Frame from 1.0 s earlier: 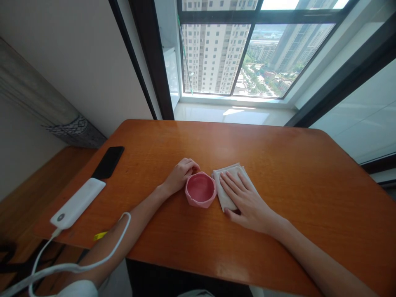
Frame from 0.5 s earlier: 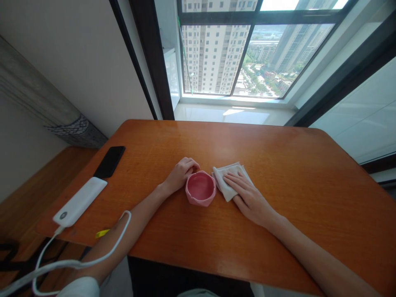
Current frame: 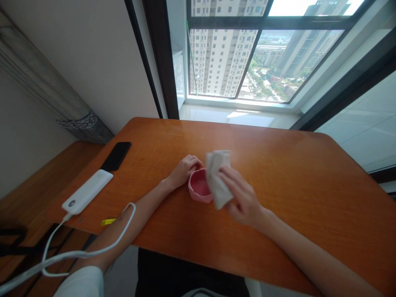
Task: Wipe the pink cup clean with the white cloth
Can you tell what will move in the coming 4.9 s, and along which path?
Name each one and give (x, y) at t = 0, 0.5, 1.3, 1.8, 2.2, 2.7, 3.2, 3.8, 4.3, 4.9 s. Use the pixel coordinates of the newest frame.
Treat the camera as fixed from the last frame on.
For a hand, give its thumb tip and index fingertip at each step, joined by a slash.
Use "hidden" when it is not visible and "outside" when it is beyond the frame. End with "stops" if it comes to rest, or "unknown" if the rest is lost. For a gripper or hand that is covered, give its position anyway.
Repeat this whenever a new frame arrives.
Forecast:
pink faceted cup: (199, 186) (199, 186) (201, 177) (218, 169) (219, 167) (216, 169) (219, 169) (219, 171) (217, 171) (211, 166)
white cloth: (218, 176) (198, 190) (198, 192) (227, 164) (227, 168) (225, 171) (225, 170) (226, 172) (225, 171) (221, 169)
left hand: (197, 166)/(200, 170) (197, 165)/(200, 170) (196, 164)/(200, 169) (213, 193)/(218, 174) (211, 188)/(214, 163) (212, 193)/(208, 160) (210, 193)/(217, 173) (216, 196)/(213, 163) (213, 204)/(214, 164) (208, 192)/(211, 163)
right hand: (224, 194)/(218, 177) (191, 202)/(199, 197) (192, 199)/(201, 198) (224, 157)/(220, 167) (228, 157)/(221, 169) (224, 164)/(219, 179) (226, 159)/(221, 174) (228, 160)/(222, 176) (221, 168)/(220, 174) (209, 180)/(207, 171)

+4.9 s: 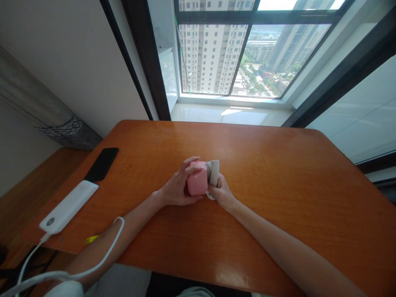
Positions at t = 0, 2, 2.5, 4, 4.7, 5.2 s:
pink faceted cup: (197, 178) (200, 173) (204, 174) (200, 177) (198, 179) (203, 177)
left hand: (201, 198)/(202, 169) (203, 222)/(205, 194) (198, 188)/(205, 172) (203, 195)/(199, 161) (195, 188)/(197, 157) (205, 195)/(203, 164)
right hand: (201, 186)/(199, 177) (202, 183)/(205, 180) (207, 179)/(208, 171) (204, 184)/(202, 174) (204, 186)/(205, 182) (204, 183)/(204, 175)

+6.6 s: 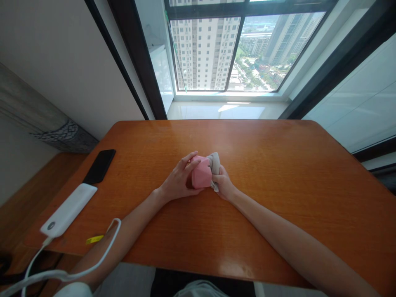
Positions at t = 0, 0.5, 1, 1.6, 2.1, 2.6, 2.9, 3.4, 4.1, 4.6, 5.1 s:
left hand: (202, 191)/(200, 160) (203, 196)/(196, 157) (201, 190)/(197, 156) (202, 190)/(196, 154) (203, 192)/(198, 157) (202, 194)/(199, 159) (203, 193)/(196, 156) (200, 187)/(203, 165) (200, 187)/(202, 162) (202, 186)/(196, 156) (198, 179)/(196, 161)
right hand: (204, 178)/(204, 169) (203, 179)/(202, 170) (201, 181)/(201, 175) (202, 180)/(201, 171) (204, 178)/(204, 170) (204, 176)/(203, 167) (203, 180)/(201, 172) (206, 175)/(204, 167) (206, 175)/(205, 164) (203, 179)/(205, 175) (201, 183)/(202, 179)

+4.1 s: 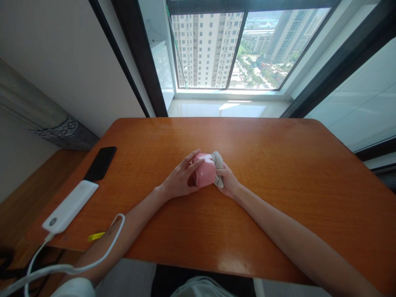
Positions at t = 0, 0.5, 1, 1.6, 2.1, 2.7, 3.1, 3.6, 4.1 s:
pink faceted cup: (205, 170) (201, 172) (199, 174) (200, 176) (205, 170) (202, 173) (198, 176) (198, 178) (201, 175)
white cloth: (218, 165) (215, 166) (213, 167) (213, 167) (217, 165) (215, 166) (212, 168) (211, 169) (214, 166)
left hand: (201, 185)/(204, 160) (203, 184)/(197, 154) (200, 177)/(197, 159) (188, 171)/(196, 155) (200, 185)/(204, 165) (205, 193)/(198, 158) (202, 182)/(195, 162) (193, 164)/(194, 166) (195, 182)/(199, 159)
right hand: (208, 173)/(206, 161) (205, 177)/(206, 173) (203, 181)/(204, 177) (202, 180)/(203, 176) (207, 172)/(208, 166) (204, 178)/(202, 171) (204, 182)/(200, 178) (204, 184)/(201, 182) (204, 179)/(203, 174)

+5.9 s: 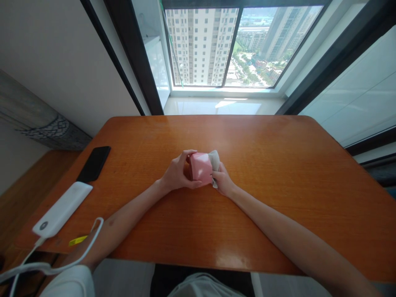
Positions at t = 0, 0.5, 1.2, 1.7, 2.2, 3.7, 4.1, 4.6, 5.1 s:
left hand: (202, 183)/(196, 153) (200, 188)/(201, 157) (199, 178)/(196, 154) (191, 156)/(195, 159) (180, 147)/(188, 148) (197, 184)/(201, 156) (198, 182)/(194, 145) (200, 184)/(202, 155) (201, 189)/(198, 149)

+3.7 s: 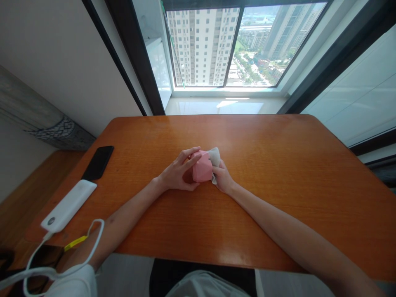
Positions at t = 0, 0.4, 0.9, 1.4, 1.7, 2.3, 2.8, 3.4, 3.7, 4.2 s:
left hand: (198, 182)/(201, 155) (199, 180)/(195, 144) (201, 183)/(202, 154) (201, 187)/(198, 148) (201, 182)/(203, 154) (202, 190)/(201, 151) (202, 185)/(198, 147) (201, 182)/(198, 147) (203, 187)/(202, 152) (201, 190)/(197, 147)

